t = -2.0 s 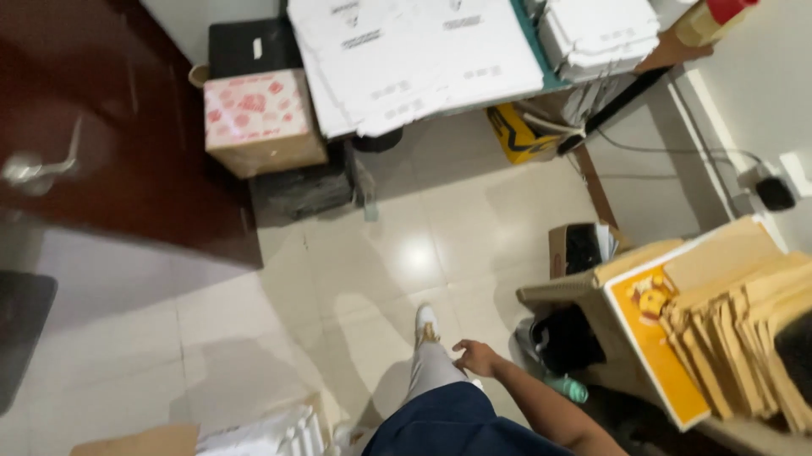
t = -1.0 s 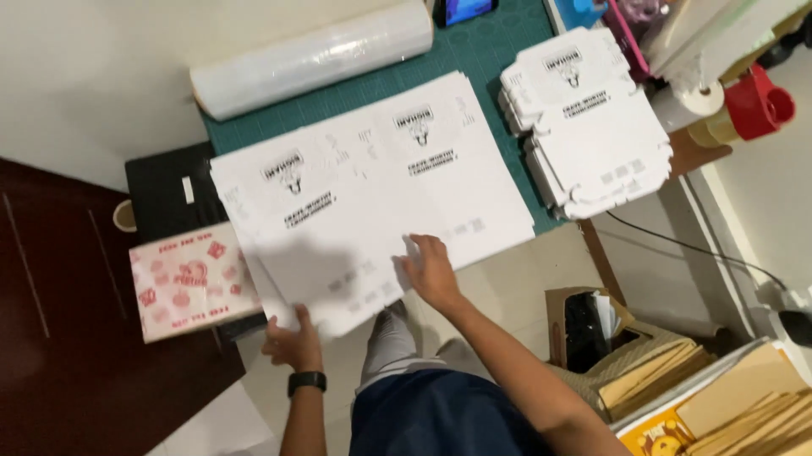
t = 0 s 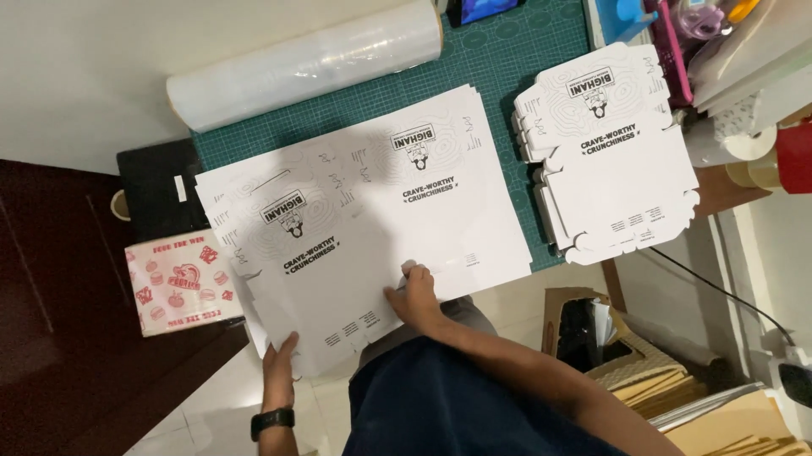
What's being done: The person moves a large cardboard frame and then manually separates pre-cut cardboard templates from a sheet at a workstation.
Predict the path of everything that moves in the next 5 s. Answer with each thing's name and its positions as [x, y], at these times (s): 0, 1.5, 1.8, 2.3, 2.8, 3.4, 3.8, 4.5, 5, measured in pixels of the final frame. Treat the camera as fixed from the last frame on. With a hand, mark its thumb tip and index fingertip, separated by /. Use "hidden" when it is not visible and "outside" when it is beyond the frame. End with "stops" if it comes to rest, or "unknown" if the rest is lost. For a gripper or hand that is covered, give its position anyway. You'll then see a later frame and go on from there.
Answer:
bunch of white die-cut box templates: [315, 260] [411, 257] [416, 254] [439, 241] [440, 239] [442, 226] [434, 234] [423, 242] [632, 147]
left hand: [293, 333]/[281, 324] [357, 287]/[312, 296] [360, 283]/[291, 262] [390, 264]/[345, 248] [386, 268]/[319, 262] [373, 262]/[312, 257] [377, 263]/[318, 264] [362, 269]/[337, 261] [612, 108]/[603, 62]
right hand: [392, 290]/[405, 269] [518, 242]/[494, 243] [544, 244]/[526, 233] [547, 230]/[563, 191] [539, 221]/[571, 174] [544, 209]/[568, 170] [547, 211]/[568, 175] [527, 226]/[531, 207] [624, 240]/[630, 222]

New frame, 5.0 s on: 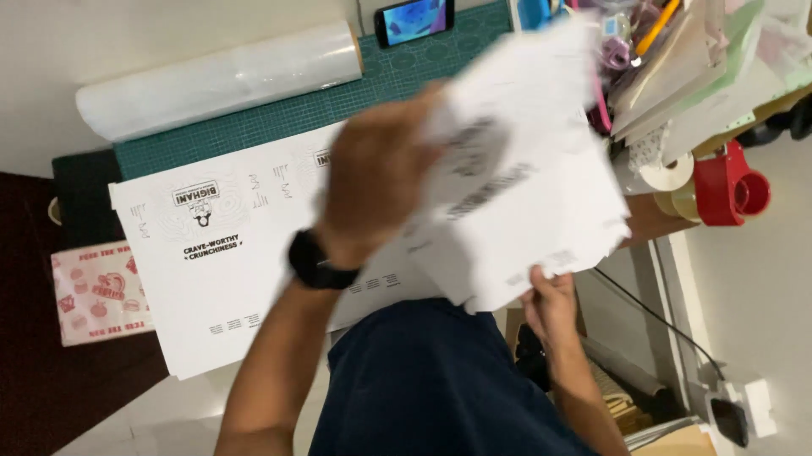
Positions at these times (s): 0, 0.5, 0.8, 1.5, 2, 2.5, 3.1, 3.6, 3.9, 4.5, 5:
bunch of white die-cut box templates: [514, 177] [538, 184] [539, 178] stops
left hand: [431, 143]/[417, 96] [357, 288]/[361, 264] [284, 343]/[269, 327] [228, 355]/[203, 367] [232, 350]/[167, 349] [229, 353]/[161, 348] [197, 374]/[171, 348] [193, 370]/[177, 358] [196, 372]/[178, 356] [165, 370]/[167, 357] [169, 356]/[157, 354]
right hand: [524, 269]/[534, 250] [551, 255]/[562, 238] [549, 250]/[557, 238] [523, 274]/[516, 284] [412, 299]/[418, 269] [417, 295]/[424, 267] [453, 293]/[429, 264] [445, 302]/[427, 266] [444, 303]/[430, 267] [421, 290]/[451, 263] [423, 290]/[449, 263]

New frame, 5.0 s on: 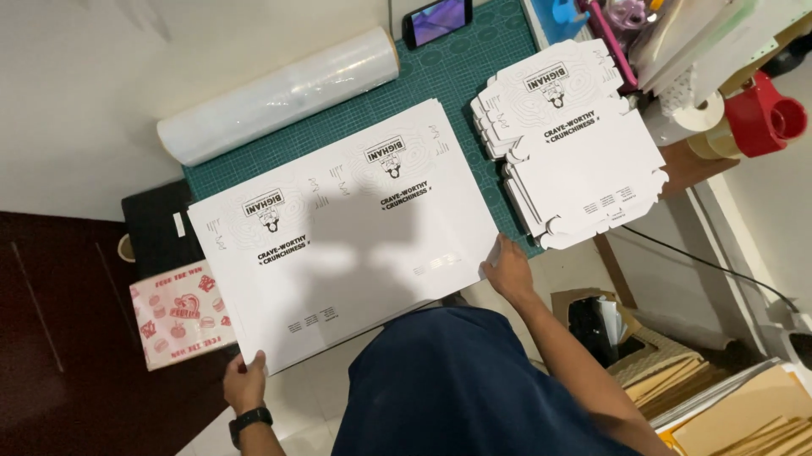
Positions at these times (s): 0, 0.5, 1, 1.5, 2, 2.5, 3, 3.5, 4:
left hand: [258, 354]/[245, 356] [260, 351]/[256, 359] [258, 353]/[251, 354] [255, 347]/[252, 358] [253, 343]/[253, 353] [258, 347]/[256, 346] [256, 351]/[260, 356] [255, 355]/[260, 362] [258, 354]/[252, 356]

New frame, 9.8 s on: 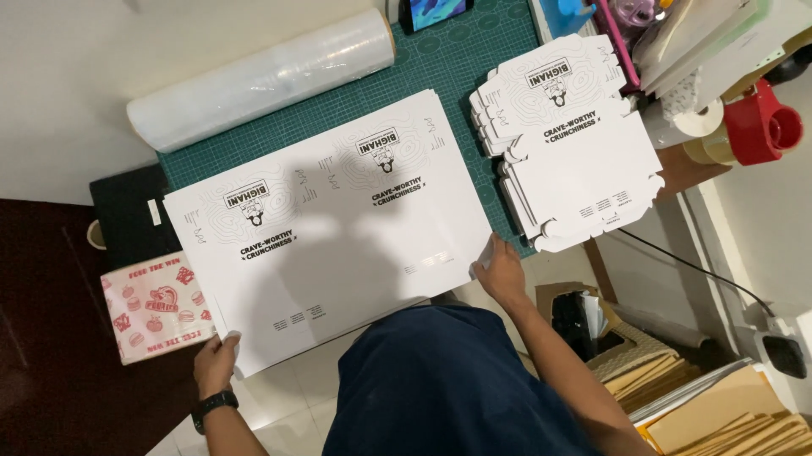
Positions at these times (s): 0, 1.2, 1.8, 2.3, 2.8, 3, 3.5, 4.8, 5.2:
stack of large white printed cardboard sheets: [336, 228] [334, 217] [350, 229] [331, 263] [322, 265] [329, 301] [331, 302] [286, 282] [291, 268]
left hand: [237, 334]/[232, 337] [211, 263]/[192, 272] [252, 350]/[225, 349] [260, 432]/[232, 451] [187, 399]/[165, 403] [193, 379]/[160, 369] [184, 381]/[146, 379] [153, 367]/[44, 383] [125, 352]/[103, 372]
right hand: [475, 264]/[497, 234] [451, 210]/[474, 177] [444, 176]/[466, 146] [425, 151]/[426, 140] [516, 196]/[528, 182] [501, 222]/[514, 206] [508, 214]/[518, 172] [512, 199]/[565, 134] [510, 174]/[540, 157]

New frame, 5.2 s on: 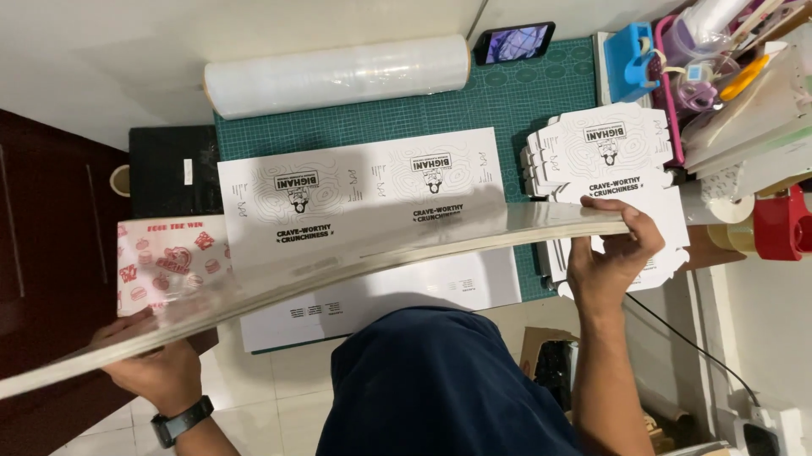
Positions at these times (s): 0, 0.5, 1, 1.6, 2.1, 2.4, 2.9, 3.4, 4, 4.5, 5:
stack of large white printed cardboard sheets: [355, 263] [374, 272] [375, 279] [375, 276] [367, 283] [356, 256] [361, 249] [358, 248] [361, 249] stops
left hand: [162, 307]/[139, 324] [118, 342]/[117, 330] [119, 348]/[116, 329] [128, 343]/[129, 326] [184, 323]/[158, 318] [171, 326]/[122, 319] [226, 263]/[198, 256] [235, 266]/[214, 256] [334, 346]/[315, 346] [414, 322]/[410, 329] [429, 316]/[419, 323]
right hand: [580, 223]/[626, 217] [570, 235]/[663, 221] [544, 233]/[567, 198] [539, 232]/[560, 203] [532, 253]/[541, 212] [534, 236]/[534, 217] [487, 223]/[497, 221] [471, 229]/[497, 226] [476, 233]/[501, 225] [488, 249]/[499, 236] [487, 258]/[492, 233]

